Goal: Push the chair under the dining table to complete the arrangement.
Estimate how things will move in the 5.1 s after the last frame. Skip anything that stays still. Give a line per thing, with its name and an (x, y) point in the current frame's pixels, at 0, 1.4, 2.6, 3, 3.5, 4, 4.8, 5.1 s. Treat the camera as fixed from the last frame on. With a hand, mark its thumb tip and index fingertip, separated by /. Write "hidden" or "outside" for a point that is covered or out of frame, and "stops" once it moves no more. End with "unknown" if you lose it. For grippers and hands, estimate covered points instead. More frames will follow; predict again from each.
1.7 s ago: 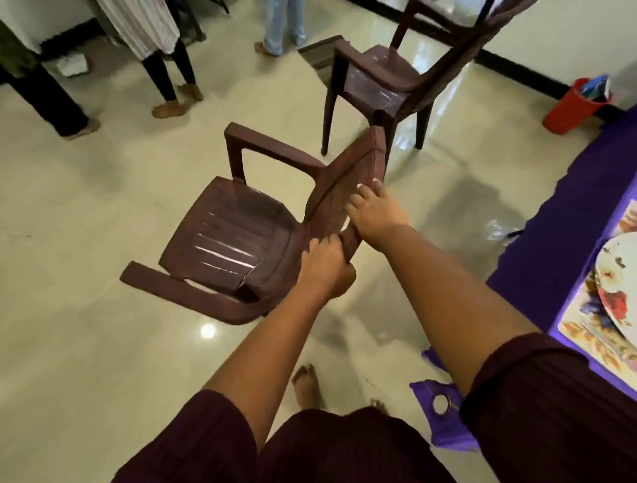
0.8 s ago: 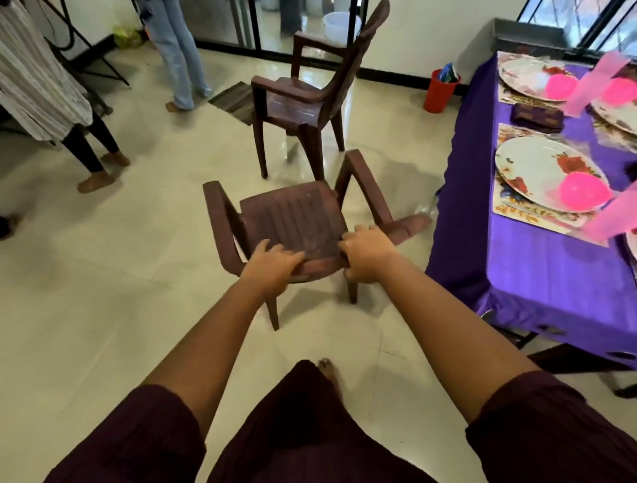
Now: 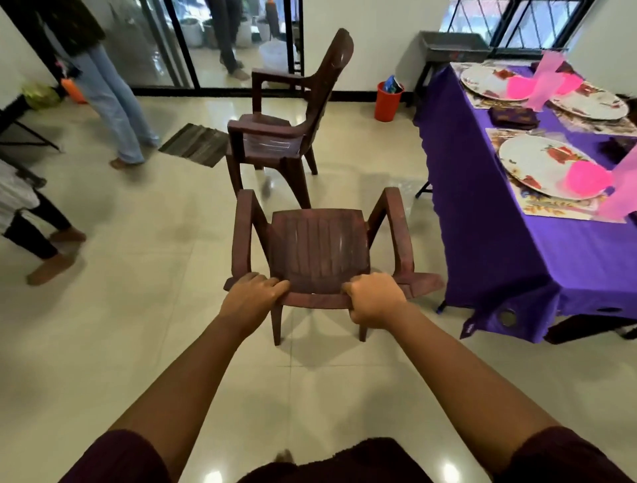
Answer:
brown plastic armchair: (320, 262) (324, 230) (382, 214) stops
left hand: (259, 304)/(277, 293) (238, 172)/(241, 170) (317, 136)/(321, 134) (307, 142)/(318, 136) (314, 143)/(342, 131) (296, 146)/(334, 125) (316, 100)/(331, 83) (317, 60)/(324, 47)
right hand: (349, 304)/(349, 298) (253, 206)/(263, 204) (322, 175)/(332, 171) (328, 177)/(339, 172) (329, 179)/(339, 176) (323, 188)/(332, 184) (307, 124)/(325, 101) (324, 79)/(328, 65)

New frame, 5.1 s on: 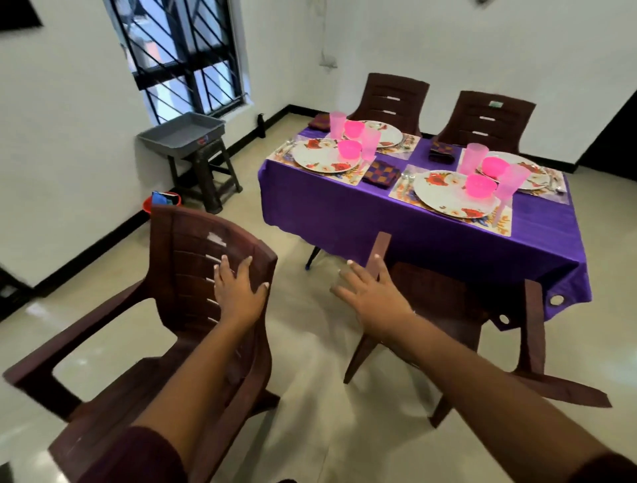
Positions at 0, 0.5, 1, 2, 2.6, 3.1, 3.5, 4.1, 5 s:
brown plastic armchair: (174, 354) (174, 354) (182, 336) (227, 306) (226, 329) (245, 325) (245, 343) (247, 339) (260, 288)
left hand: (264, 283)/(247, 258) (246, 246)/(215, 241) (261, 236)/(219, 223) (275, 315)/(280, 270) (202, 394)/(212, 380) (179, 387)/(196, 377) (162, 416)/(180, 408) (149, 408)/(165, 408) (162, 302)/(172, 292)
right hand: (359, 302)/(331, 281) (278, 244)/(249, 234) (222, 214)/(192, 204) (287, 281)/(287, 270) (285, 346)/(277, 344) (276, 369)/(266, 361) (265, 404)/(260, 395) (248, 428)/(252, 424) (239, 316)/(242, 307)

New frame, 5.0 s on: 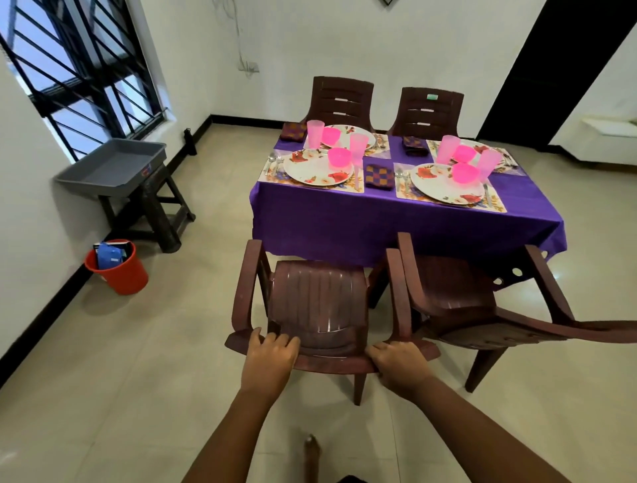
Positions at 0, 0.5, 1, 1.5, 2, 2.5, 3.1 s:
brown plastic armchair: (466, 307) (466, 307) (466, 307) (466, 307) (471, 304) (456, 285) (434, 252)
brown plastic armchair: (318, 321) (317, 273) (313, 252) (308, 246) (319, 254) (321, 256) (316, 250)
left hand: (271, 376)/(281, 360) (261, 328)/(277, 300) (265, 301)/(278, 285) (278, 276)/(280, 281) (268, 289)/(282, 277) stops
right hand: (375, 362)/(366, 350) (366, 328)/(359, 314) (357, 292)/(354, 290) (357, 281)/(366, 268) (476, 318)/(509, 311) (470, 297)/(480, 291) (316, 286)/(327, 265)

